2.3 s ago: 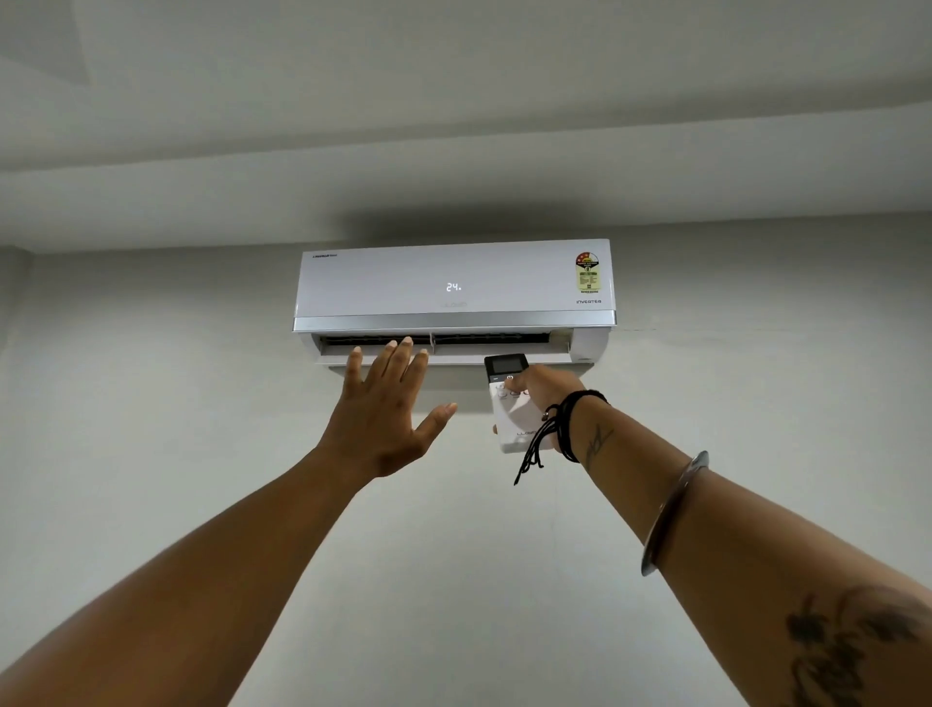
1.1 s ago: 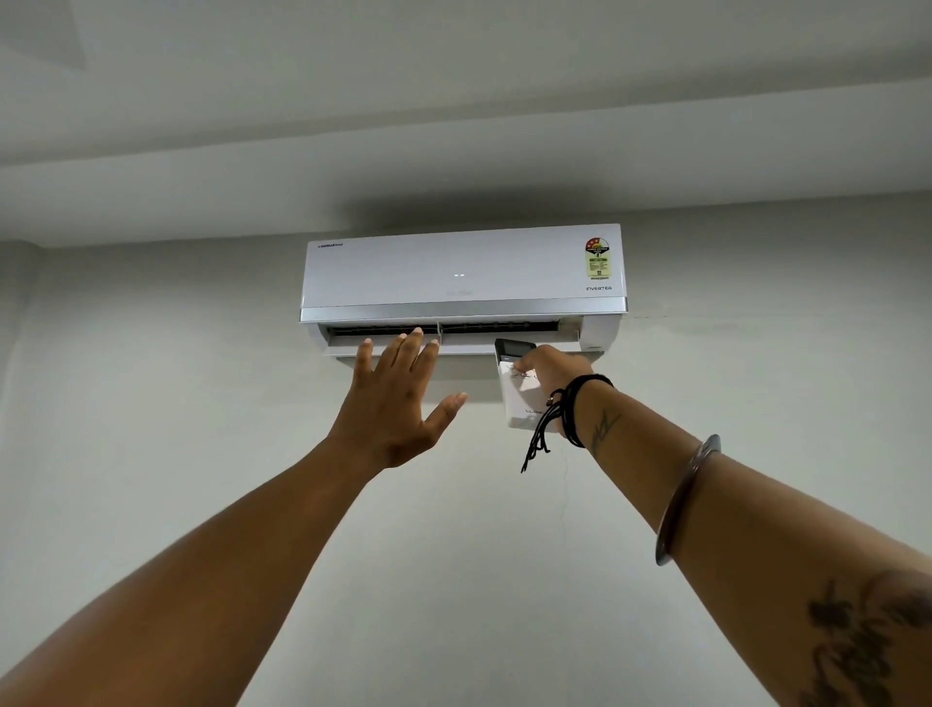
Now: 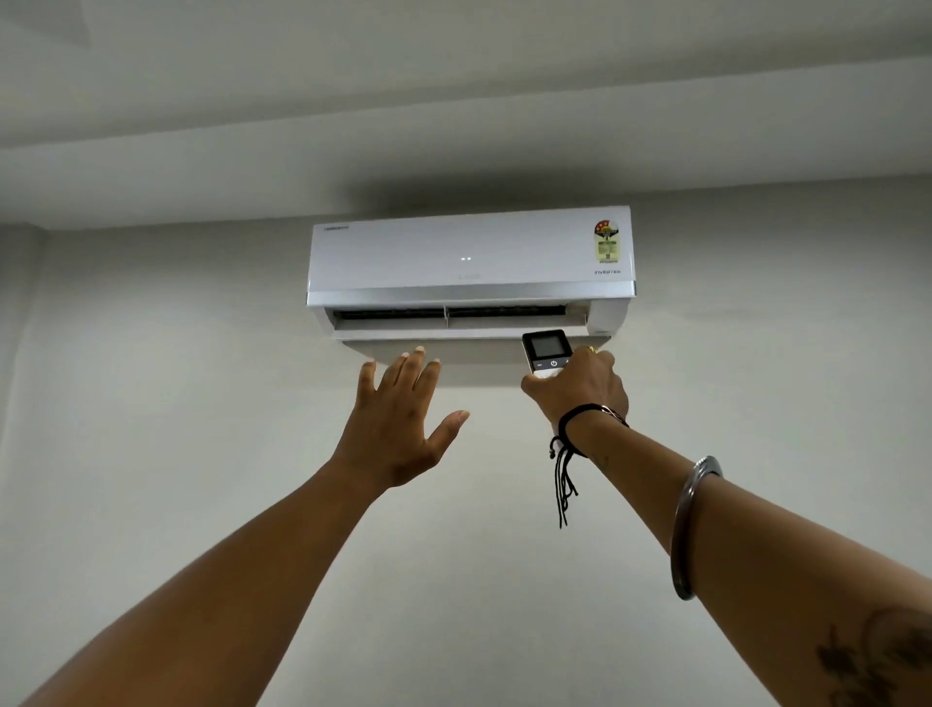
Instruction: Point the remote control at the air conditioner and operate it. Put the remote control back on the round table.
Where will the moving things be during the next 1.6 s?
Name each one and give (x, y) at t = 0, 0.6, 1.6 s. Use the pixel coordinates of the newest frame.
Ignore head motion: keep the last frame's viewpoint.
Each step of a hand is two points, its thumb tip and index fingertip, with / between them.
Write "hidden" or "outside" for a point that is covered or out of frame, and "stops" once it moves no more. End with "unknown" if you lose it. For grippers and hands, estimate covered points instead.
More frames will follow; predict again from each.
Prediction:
white and black remote control: (553, 380) outside hidden
left hand: (461, 409)/(430, 365) outside unknown
right hand: (531, 376)/(567, 373) outside unknown

